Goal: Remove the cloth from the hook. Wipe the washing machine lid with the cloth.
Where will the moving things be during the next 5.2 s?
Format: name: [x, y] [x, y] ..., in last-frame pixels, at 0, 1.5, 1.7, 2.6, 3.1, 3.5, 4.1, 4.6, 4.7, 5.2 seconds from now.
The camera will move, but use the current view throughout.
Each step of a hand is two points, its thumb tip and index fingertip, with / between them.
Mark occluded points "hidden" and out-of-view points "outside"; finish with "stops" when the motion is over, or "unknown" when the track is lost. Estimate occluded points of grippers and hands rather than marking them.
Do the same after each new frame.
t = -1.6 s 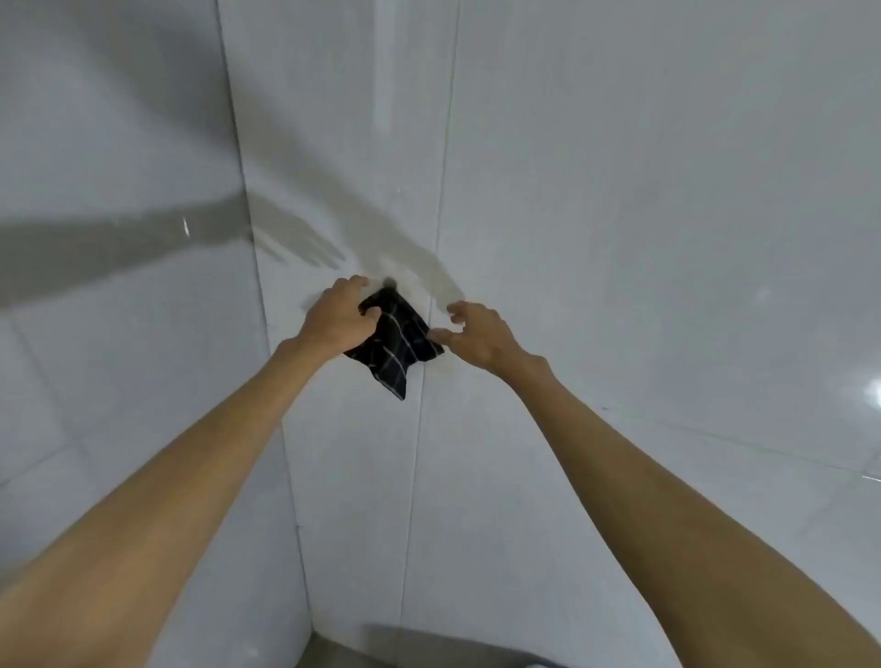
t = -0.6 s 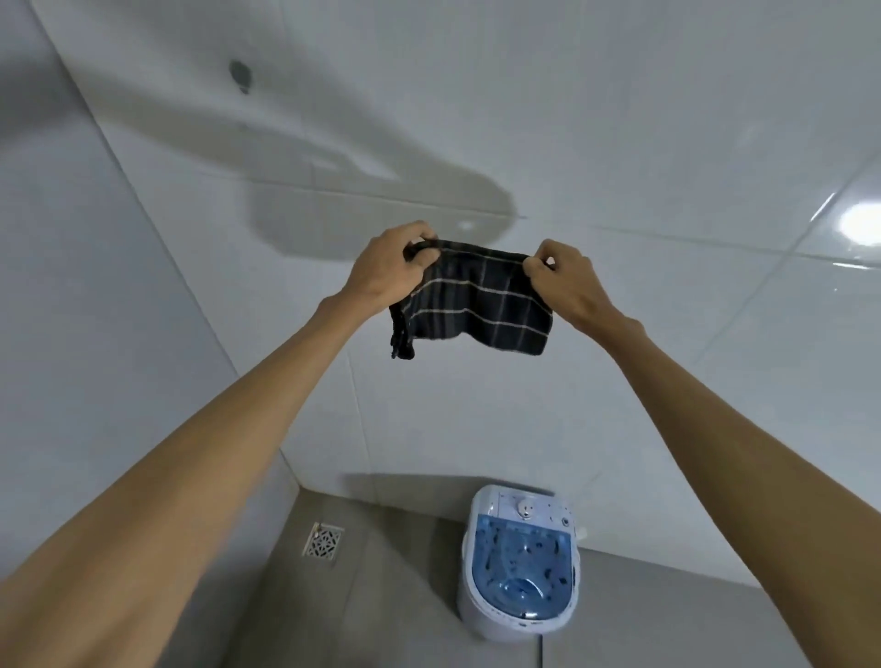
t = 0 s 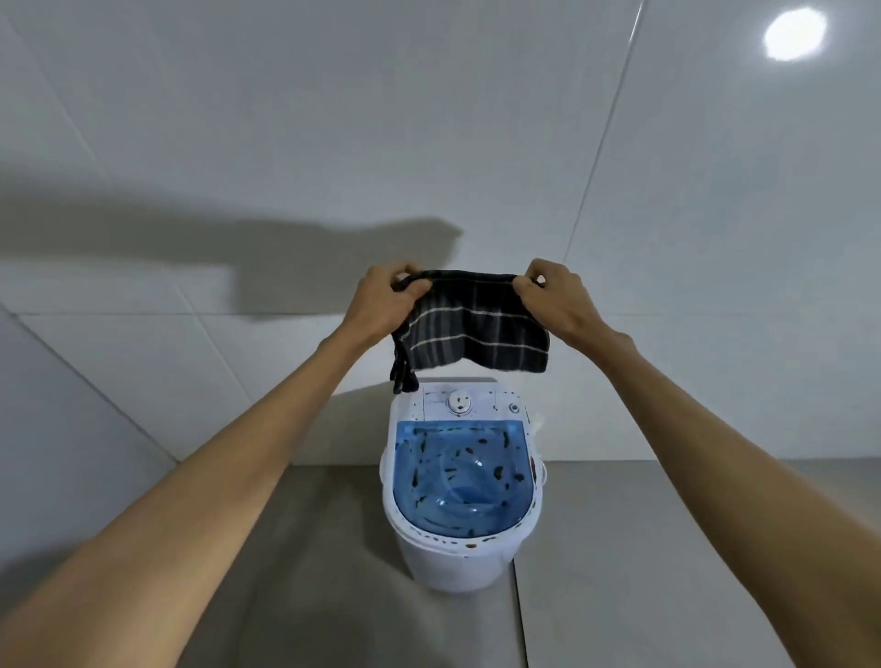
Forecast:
black plaid cloth: [469, 322] [534, 560] [542, 551] [494, 567] [560, 542] [527, 516] [530, 521] [529, 511] [528, 513] [521, 514]
left hand: [427, 281]/[426, 283] [491, 470]/[513, 459] [482, 491]/[508, 466] [505, 528]/[496, 497] [471, 565]/[401, 469] [464, 564]/[379, 504] [462, 566]/[400, 502] stops
right hand: [520, 280]/[526, 297] [541, 524]/[529, 490] [562, 505]/[539, 484] [500, 534]/[509, 521] [576, 522]/[574, 507] [541, 532]/[528, 505] [522, 555]/[514, 504] [505, 515]/[508, 486] [504, 519]/[513, 484] [500, 512]/[506, 478]

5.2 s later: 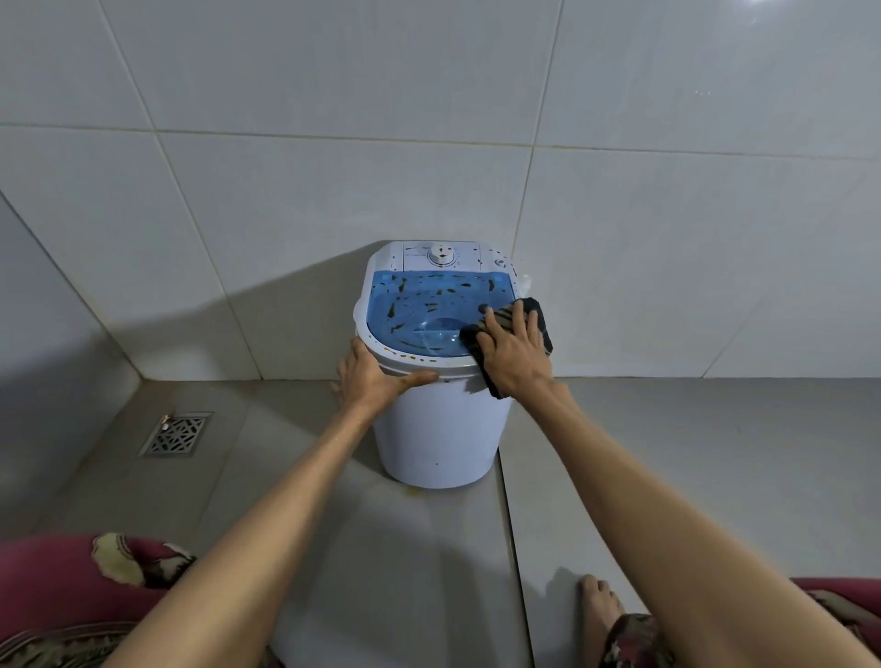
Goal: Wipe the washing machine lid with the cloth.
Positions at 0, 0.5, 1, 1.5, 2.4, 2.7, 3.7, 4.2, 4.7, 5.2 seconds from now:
black plaid cloth: [508, 336] [490, 347] [446, 334] [416, 317] [434, 313] [418, 325] [458, 327] [455, 340] [472, 355] [476, 343]
left hand: [441, 372]/[373, 332] [437, 372]/[369, 334] [397, 372]/[357, 303] [395, 373]/[354, 309] [373, 310]/[363, 296] [352, 287]/[363, 294] [403, 347]/[373, 300] [402, 349]/[372, 300] [408, 348]/[376, 305] [407, 352]/[379, 304]
right hand: [485, 331]/[492, 307] [453, 358]/[446, 328] [402, 343]/[400, 311] [367, 318]/[402, 286] [390, 317]/[420, 283] [373, 334]/[398, 294] [425, 339]/[421, 309] [420, 341]/[421, 322] [458, 333]/[456, 319] [428, 343]/[437, 321]

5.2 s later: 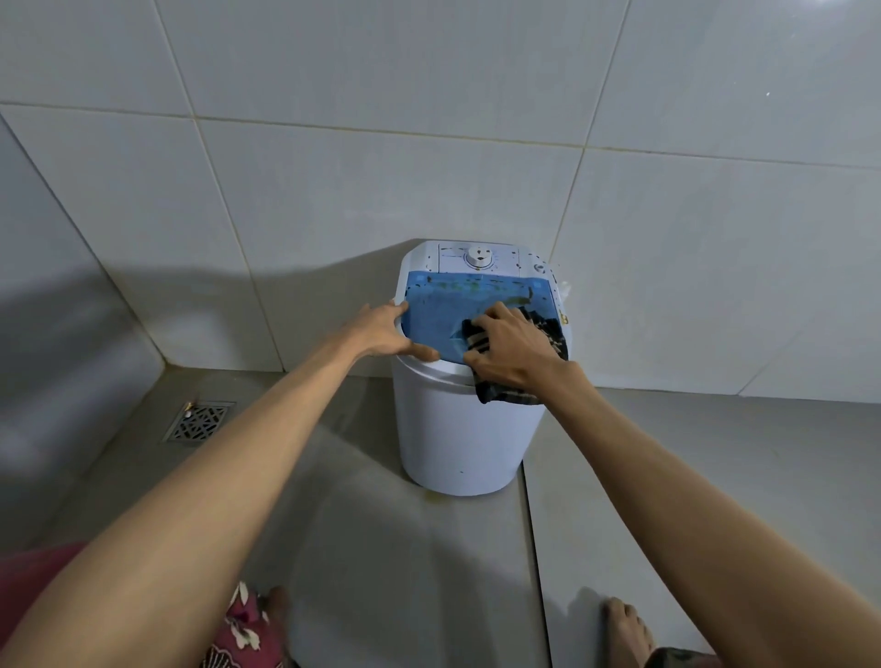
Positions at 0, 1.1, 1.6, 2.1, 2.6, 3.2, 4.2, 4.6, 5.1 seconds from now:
black plaid cloth: [516, 353] [542, 335] [518, 322] [528, 318] [531, 326] [535, 327] [497, 361] [475, 319] [470, 325]
left hand: [443, 358]/[413, 306] [446, 358]/[415, 314] [447, 358]/[412, 308] [443, 358]/[412, 306] [453, 361]/[424, 305] [452, 362]/[424, 303] [437, 361]/[410, 296] [434, 362]/[413, 300] [412, 372]/[389, 303]
right hand: [466, 350]/[474, 328] [482, 345]/[470, 309] [502, 336]/[479, 321] [511, 339]/[492, 328] [477, 331]/[472, 326] [470, 327]/[463, 325] [475, 357]/[475, 327] [441, 312]/[450, 285] [436, 318]/[444, 289]

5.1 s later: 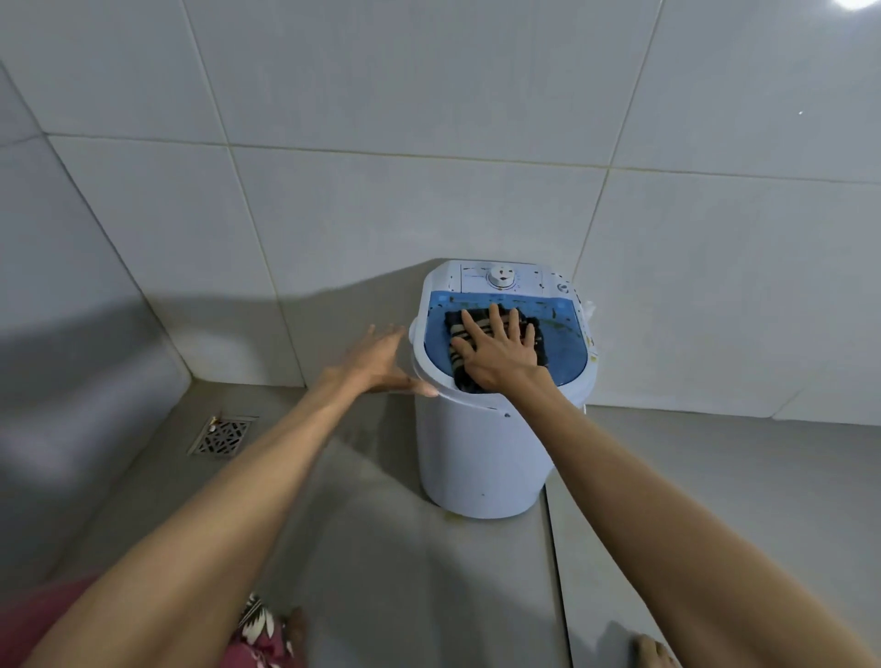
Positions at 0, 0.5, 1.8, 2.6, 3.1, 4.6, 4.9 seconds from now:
black plaid cloth: [493, 346] [478, 362] [581, 365] [572, 337] [576, 338] [564, 324] [558, 293]
left hand: [434, 393]/[411, 324] [436, 395]/[409, 331] [497, 389]/[463, 323] [496, 386]/[465, 323] [502, 383]/[469, 322] [499, 355]/[424, 310] [494, 354]/[425, 315]
right hand: [458, 339]/[466, 309] [457, 363]/[451, 328] [550, 361]/[565, 339] [553, 329]/[557, 307] [550, 345]/[548, 318] [537, 326]/[546, 300] [543, 295]/[572, 284]

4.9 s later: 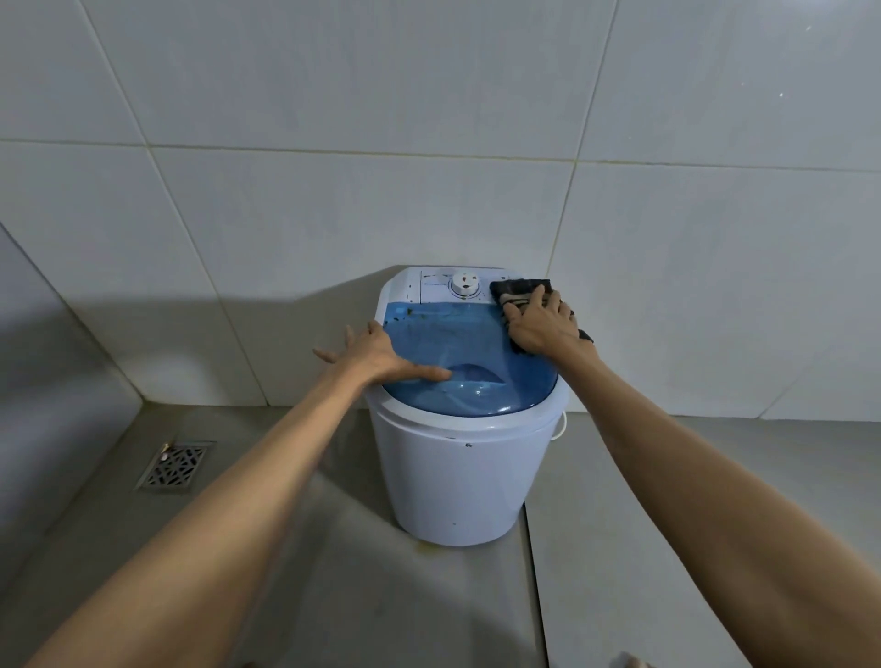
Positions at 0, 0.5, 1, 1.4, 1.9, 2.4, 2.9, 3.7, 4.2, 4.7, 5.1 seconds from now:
black plaid cloth: [527, 300] [525, 311] [524, 281] [519, 307] [519, 287] [500, 329] [482, 274] [468, 288] [475, 289] [483, 300] [491, 328]
right hand: [510, 304]/[543, 290] [498, 316]/[509, 294] [508, 286]/[521, 270] [500, 309]/[503, 297] [502, 290]/[511, 267] [474, 330]/[470, 307] [469, 275]/[468, 255] [459, 279]/[458, 278] [468, 287]/[446, 271] [469, 292]/[470, 291] [459, 325]/[453, 320]

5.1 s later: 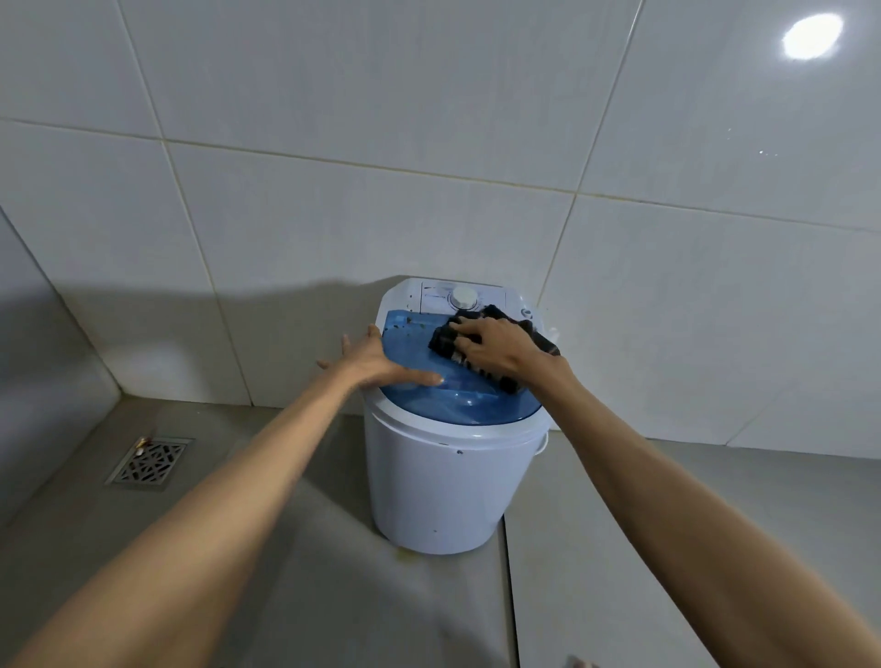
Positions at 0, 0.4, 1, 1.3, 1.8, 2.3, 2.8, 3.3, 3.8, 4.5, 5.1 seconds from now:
black plaid cloth: [489, 343] [479, 338] [459, 332] [455, 334] [417, 313] [413, 304] [433, 330] [449, 335] [412, 321] [398, 338] [413, 328]
left hand: [445, 380]/[377, 328] [418, 403]/[388, 348] [418, 401]/[384, 349] [420, 401]/[378, 341] [419, 401]/[374, 339] [416, 401]/[369, 335] [411, 422]/[388, 354] [415, 418]/[386, 344] [404, 417]/[371, 337] [403, 419]/[338, 333] [404, 419]/[368, 336]
right hand: [459, 338]/[452, 333] [448, 332]/[486, 336] [446, 329]/[463, 324] [446, 333]/[457, 328] [406, 314]/[418, 295] [400, 306]/[407, 288] [417, 341]/[435, 315] [435, 342]/[451, 315] [402, 323]/[408, 304] [379, 354]/[389, 323] [405, 328]/[403, 308]

